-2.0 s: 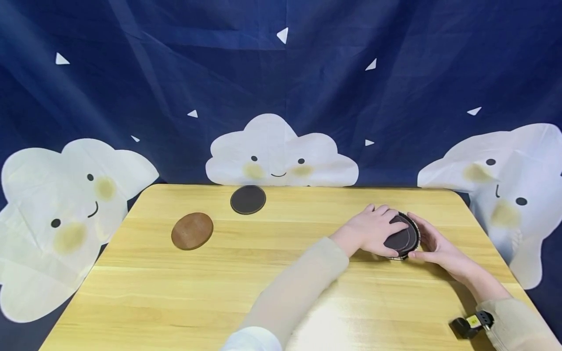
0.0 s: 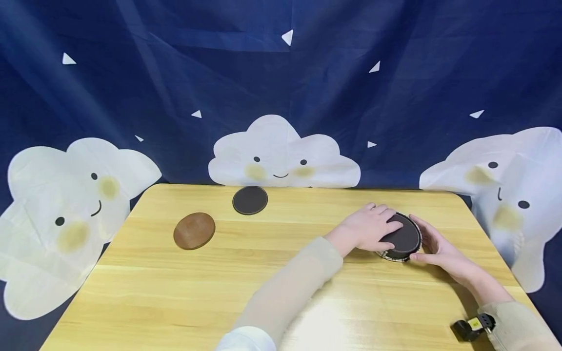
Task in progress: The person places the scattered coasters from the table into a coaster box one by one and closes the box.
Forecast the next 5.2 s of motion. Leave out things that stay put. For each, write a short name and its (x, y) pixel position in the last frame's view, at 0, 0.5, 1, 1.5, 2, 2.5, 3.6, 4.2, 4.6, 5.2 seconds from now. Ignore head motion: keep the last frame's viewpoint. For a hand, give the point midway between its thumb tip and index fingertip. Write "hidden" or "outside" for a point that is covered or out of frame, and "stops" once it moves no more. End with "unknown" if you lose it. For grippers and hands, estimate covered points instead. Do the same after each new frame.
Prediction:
black round coaster: (250, 200) (250, 200) (250, 200) (250, 200) (250, 200) (250, 200) (250, 200) (253, 199) (254, 199) (264, 202)
left hand: (400, 238) (378, 224) (352, 214) (326, 209) (308, 207) (290, 205) (267, 199) (266, 199) (266, 201) (277, 206)

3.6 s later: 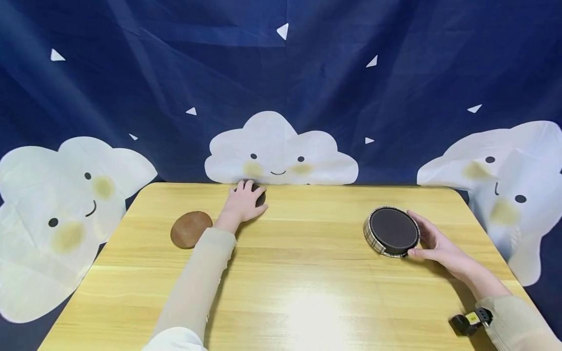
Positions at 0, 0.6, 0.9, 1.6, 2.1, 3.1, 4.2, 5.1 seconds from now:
black round coaster: (249, 197) (250, 197) (251, 197) (262, 200) (274, 203) (311, 212) (355, 222) (384, 226)
left hand: (265, 197) (264, 197) (264, 199) (275, 204) (286, 208) (324, 219) (368, 228) (399, 234)

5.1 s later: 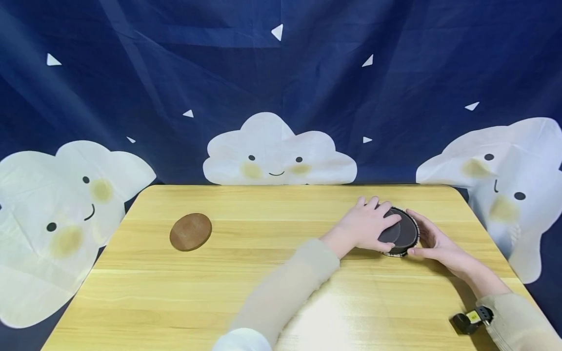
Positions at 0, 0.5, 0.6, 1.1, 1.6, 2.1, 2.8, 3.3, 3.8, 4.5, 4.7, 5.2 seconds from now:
black round coaster: (383, 226) (392, 228) (393, 229) (397, 230) (398, 230) (398, 230) (394, 226) stops
left hand: (398, 234) (407, 232) (408, 232) (413, 234) (415, 232) (416, 232) (402, 223) (372, 209) (344, 207) (318, 206) (310, 206) (284, 207)

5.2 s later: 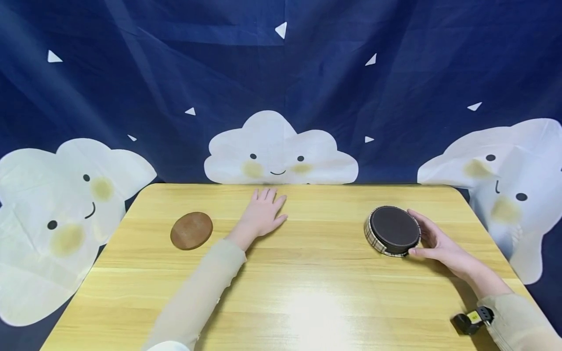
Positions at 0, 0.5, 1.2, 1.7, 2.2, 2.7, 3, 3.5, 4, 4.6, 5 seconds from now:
brown round coaster: (191, 230) (191, 230) (191, 230) (191, 230) (191, 230) (195, 230) (199, 231) (209, 232) (223, 231) (248, 228) (268, 226)
left hand: (286, 206) (266, 211) (231, 220) (212, 224) (209, 227) (209, 227) (212, 229) (221, 231) (235, 232) (261, 231) (282, 230)

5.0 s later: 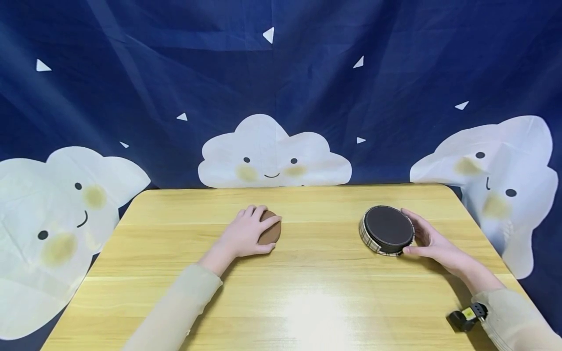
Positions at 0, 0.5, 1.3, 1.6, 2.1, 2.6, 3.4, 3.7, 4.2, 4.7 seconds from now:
brown round coaster: (263, 229) (285, 226) (315, 224) (328, 222) (356, 222) (378, 223) (396, 227) (398, 227) (397, 227) hidden
left hand: (277, 232) (299, 232) (329, 231) (342, 230) (369, 230) (392, 232) (412, 234) stops

